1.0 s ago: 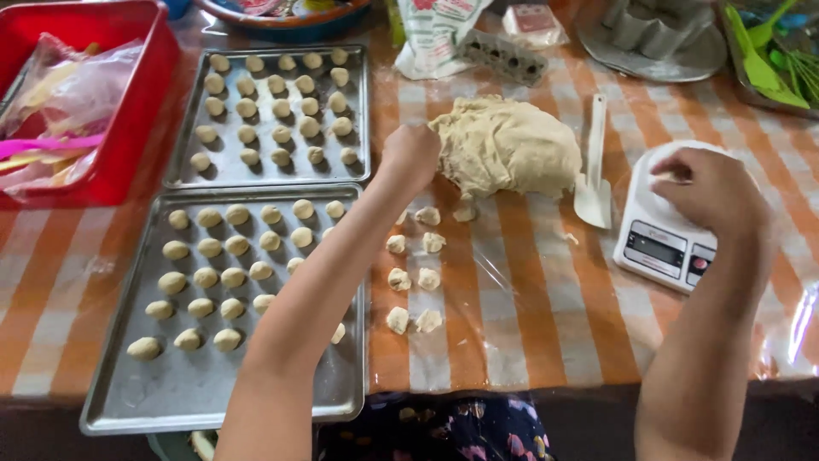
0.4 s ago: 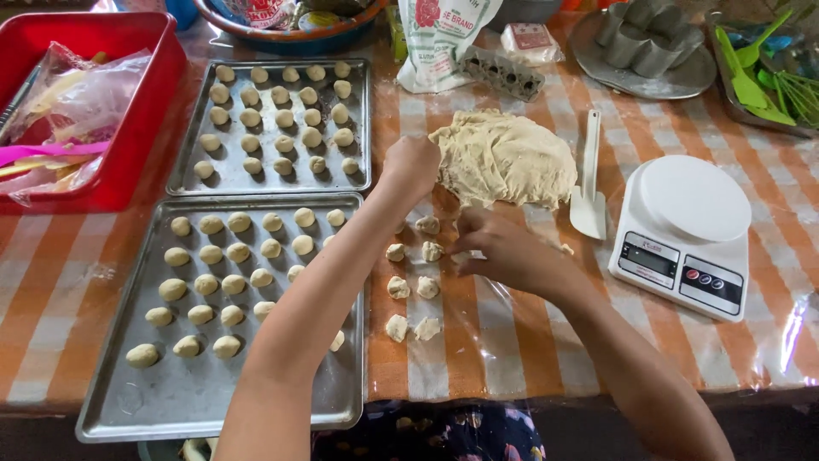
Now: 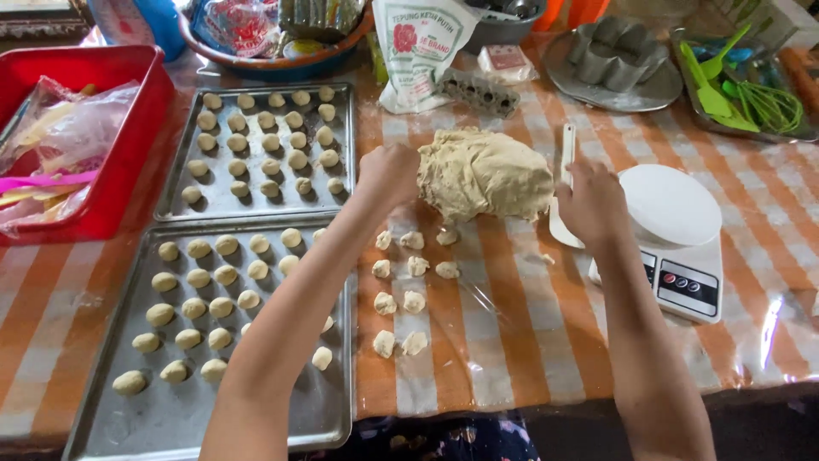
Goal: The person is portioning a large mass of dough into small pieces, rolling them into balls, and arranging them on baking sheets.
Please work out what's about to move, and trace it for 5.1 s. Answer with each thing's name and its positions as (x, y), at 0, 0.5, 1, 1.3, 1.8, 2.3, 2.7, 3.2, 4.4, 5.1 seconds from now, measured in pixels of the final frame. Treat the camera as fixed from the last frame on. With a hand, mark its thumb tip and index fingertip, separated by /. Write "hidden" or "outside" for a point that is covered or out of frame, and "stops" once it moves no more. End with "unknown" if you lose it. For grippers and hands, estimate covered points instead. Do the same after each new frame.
white plastic spatula: (566, 181) (558, 176) (590, 126) (581, 151) (550, 135) (504, 135) (476, 146) (484, 138) (587, 166) (587, 166)
small dough piece: hidden hidden hidden hidden hidden hidden hidden hidden (565, 157) (672, 195)
left hand: (407, 180)/(409, 178) (458, 207)/(453, 199) (438, 202)/(433, 199) (459, 215)/(461, 199) (441, 217)/(441, 213) (446, 236)/(446, 216) (431, 219)/(428, 218) (419, 211)/(412, 216) (488, 184)/(509, 168) (385, 191)/(401, 191)
right hand: (554, 186)/(560, 174) (557, 198)/(573, 166) (535, 169)/(547, 152) (513, 177)/(533, 164) (498, 167)/(518, 148) (471, 174)/(475, 161) (455, 182)/(459, 174) (446, 177)/(449, 171) (567, 161)/(568, 149) (721, 194)/(712, 181)

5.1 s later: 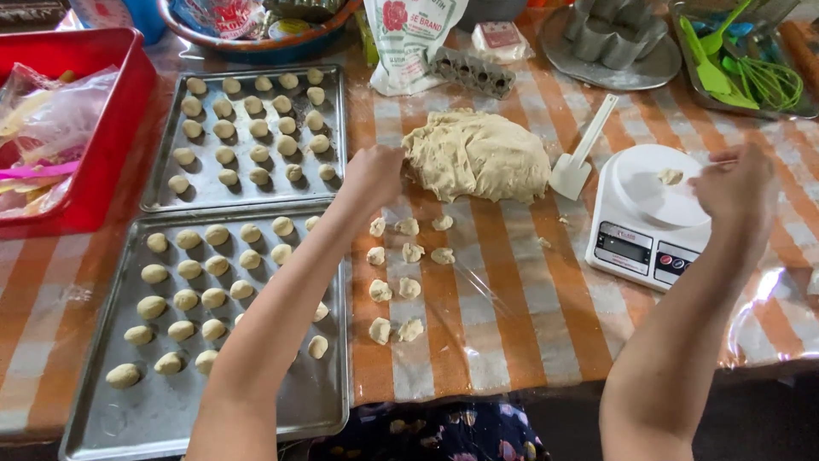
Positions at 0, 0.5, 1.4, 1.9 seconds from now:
small dough piece: (669, 177) (659, 172) (445, 287) (444, 283)
left hand: (377, 178)/(394, 178) (377, 172)/(393, 174) (388, 182)/(397, 165) (473, 196)/(475, 179)
right hand: (719, 176)/(710, 162) (643, 179)/(649, 168) (443, 281)/(426, 269) (557, 172)/(562, 165)

